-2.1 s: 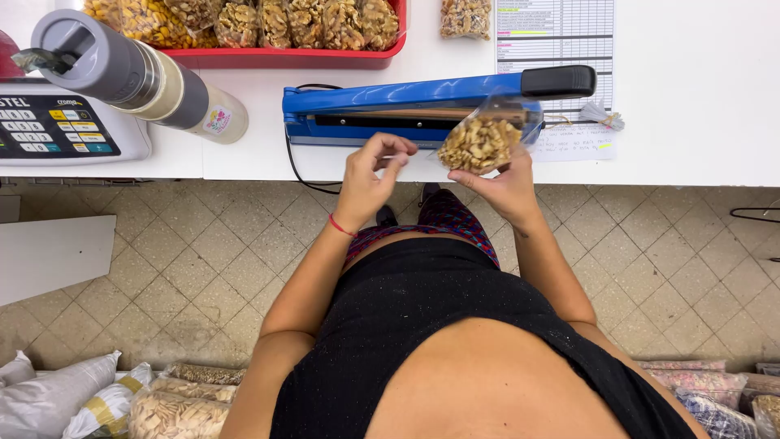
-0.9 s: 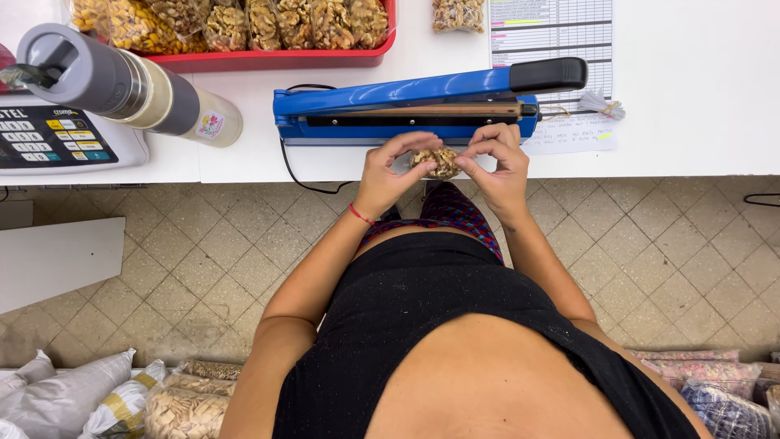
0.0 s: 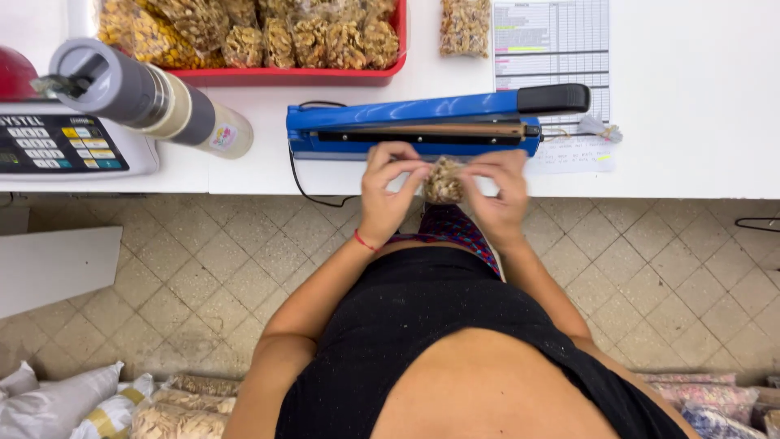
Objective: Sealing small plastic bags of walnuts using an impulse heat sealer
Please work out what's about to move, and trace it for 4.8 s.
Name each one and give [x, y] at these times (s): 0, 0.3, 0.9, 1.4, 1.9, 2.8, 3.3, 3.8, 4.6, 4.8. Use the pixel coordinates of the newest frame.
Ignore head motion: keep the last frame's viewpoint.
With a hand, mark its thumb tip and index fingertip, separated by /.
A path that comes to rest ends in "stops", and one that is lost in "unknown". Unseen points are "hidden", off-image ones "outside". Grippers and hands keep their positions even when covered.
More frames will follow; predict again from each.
small clear bag of walnuts: [445, 180] [435, 173] [437, 172] [432, 171] [419, 199] [432, 164] [432, 166] [432, 169] [432, 161] [431, 161]
left hand: [427, 167]/[430, 166] [421, 164]/[425, 163] [420, 164]/[415, 141] [407, 157]/[411, 155] [383, 213]/[436, 169] [431, 163]/[434, 159] [421, 162]/[426, 159] [421, 163]/[422, 160] [423, 152]/[426, 156] [423, 151]/[425, 153]
right hand: [455, 173]/[461, 168] [447, 165]/[453, 168] [457, 168]/[463, 157] [456, 161]/[460, 162] [442, 187]/[447, 189] [442, 160]/[417, 124] [451, 189]/[404, 128] [450, 167]/[408, 133] [447, 159]/[406, 125] [448, 177]/[399, 124]

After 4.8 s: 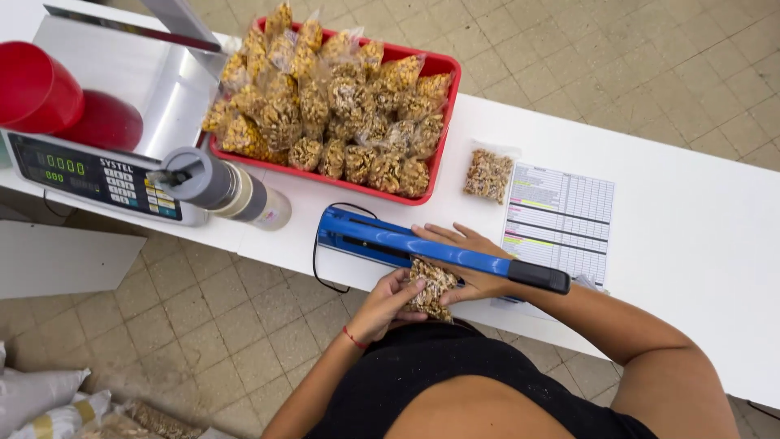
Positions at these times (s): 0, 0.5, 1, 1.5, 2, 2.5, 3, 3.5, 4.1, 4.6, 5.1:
right hand: [441, 310]/[411, 250] [437, 297]/[412, 252] [455, 314]/[435, 258] [472, 325]/[461, 272] [592, 293]/[553, 252] [504, 269]/[505, 270] [508, 267]/[509, 271] [503, 271]/[504, 272] [502, 272]/[501, 268] [502, 273]/[501, 270] [540, 240]/[521, 237]

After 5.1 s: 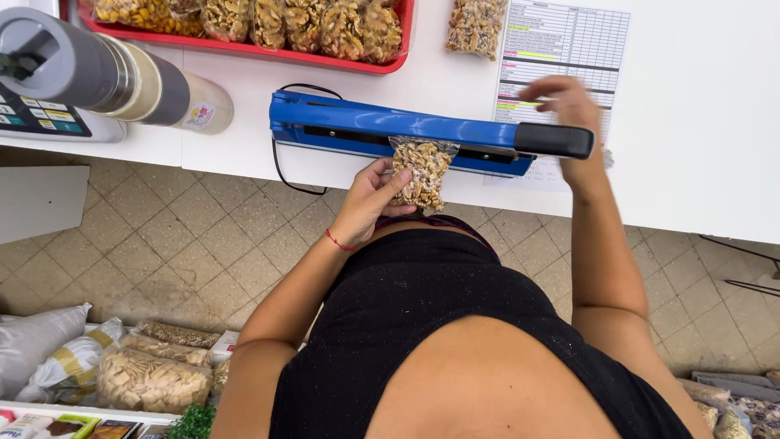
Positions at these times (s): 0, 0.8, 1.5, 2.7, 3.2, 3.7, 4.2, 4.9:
small clear bag of walnuts: [420, 173] [420, 173] [421, 172] [437, 192] [438, 182] stops
left hand: [408, 173]/[410, 166] [408, 174]/[409, 173] [409, 176]/[411, 172] [435, 200]/[436, 178] [433, 175]/[445, 165] [586, 186]/[588, 186] [586, 125]/[586, 142] [656, 161]/[649, 159]
right hand: [559, 94]/[530, 94] [392, 134]/[398, 98] [459, 150]/[463, 128] [466, 189]/[465, 193] [491, 188]/[488, 189] [607, 173]/[628, 156] [619, 168]/[622, 161] [636, 183]/[654, 167]

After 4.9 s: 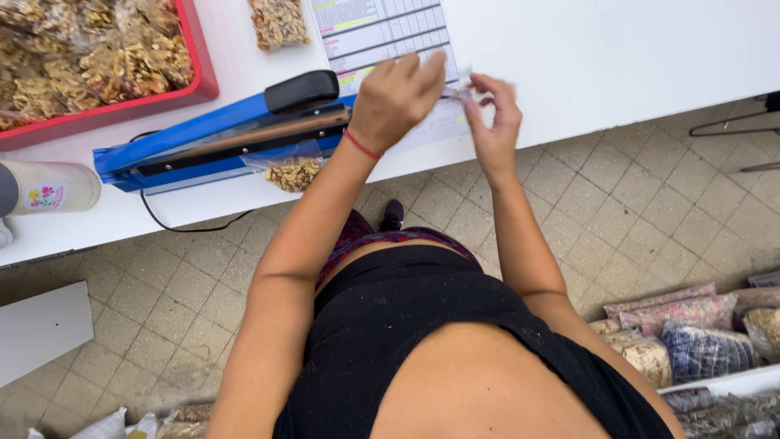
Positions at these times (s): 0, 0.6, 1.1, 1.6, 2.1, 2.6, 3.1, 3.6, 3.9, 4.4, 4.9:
small clear bag of walnuts: [292, 172] [292, 172] [292, 172] [300, 175] [298, 177] [311, 177] [300, 176] stops
small white paper label strip: [453, 91] [407, 139] [362, 166] [313, 156] [290, 180] [293, 184] [298, 174] [264, 174] [276, 174] [251, 177] [265, 169]
left hand: [443, 67]/[436, 67] [400, 142]/[397, 137] [332, 170]/[337, 173] [257, 173]/[237, 155] [236, 166]/[243, 176] [280, 179]/[269, 169] [253, 170]/[246, 177] [248, 174]/[242, 179] [253, 180]/[249, 183] [252, 178]/[250, 182] [245, 170]/[247, 174]
right hand: [465, 98]/[473, 75] [414, 139]/[419, 128] [387, 151]/[385, 161] [321, 151]/[328, 136] [280, 179]/[278, 181] [294, 180]/[287, 186] [289, 171]/[281, 177] [256, 168]/[258, 169] [277, 166]/[277, 166] [249, 176]/[254, 177] [271, 170]/[266, 167]

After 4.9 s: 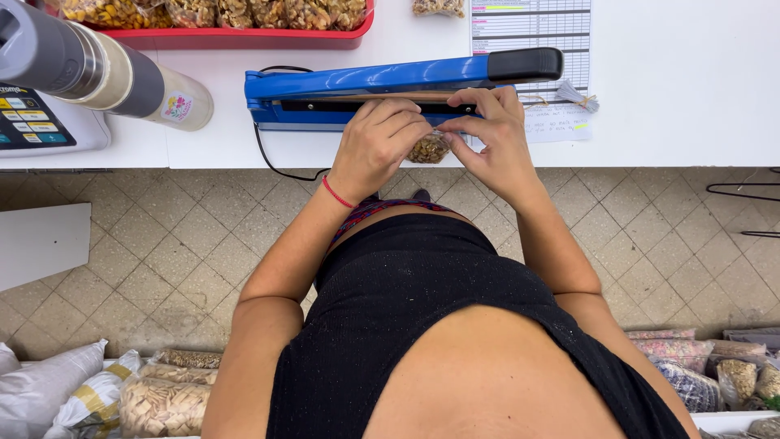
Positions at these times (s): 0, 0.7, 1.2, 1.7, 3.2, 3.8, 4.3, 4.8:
small clear bag of walnuts: [427, 148] [427, 142] [421, 143] [418, 172] [407, 147] stops
small white paper label strip: [438, 130] [434, 125] [422, 131] [416, 148] [411, 107] stops
left hand: [423, 127]/[425, 131] [419, 124]/[429, 114] [406, 137]/[409, 103] [413, 171]/[431, 148] [403, 122]/[419, 132] [398, 157]/[403, 142] [397, 155]/[413, 136] [397, 158]/[414, 138]
right hand: [443, 132]/[440, 128] [446, 131]/[444, 131] [443, 129]/[445, 128] [428, 132]/[429, 133] [488, 71]/[486, 85] [489, 75]/[485, 88] stops

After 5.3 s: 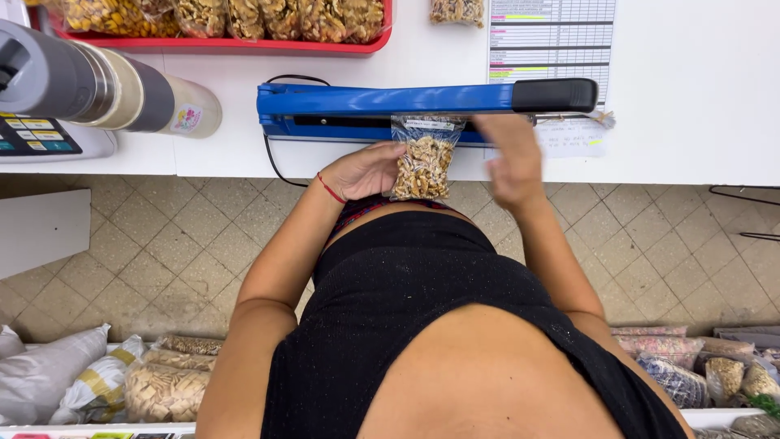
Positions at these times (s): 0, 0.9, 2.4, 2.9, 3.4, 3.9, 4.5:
small clear bag of walnuts: [424, 162] [420, 168] [417, 170] [421, 163] [419, 169] [418, 177] [578, 188]
small white paper label strip: [429, 124] [423, 128] hidden [428, 125] [427, 131] [431, 143] [602, 170]
left hand: [404, 149]/[413, 155] [381, 134]/[431, 136] [387, 140]/[429, 139] [388, 140]/[384, 157] [390, 146]/[426, 149] [411, 197]/[437, 162] [575, 213]/[602, 139]
right hand: [491, 159]/[476, 115] [415, 146]/[414, 76] [416, 173]/[393, 122] [456, 123]/[465, 81] [458, 121]/[464, 100] [463, 144]/[473, 140] [551, 203]/[587, 166]

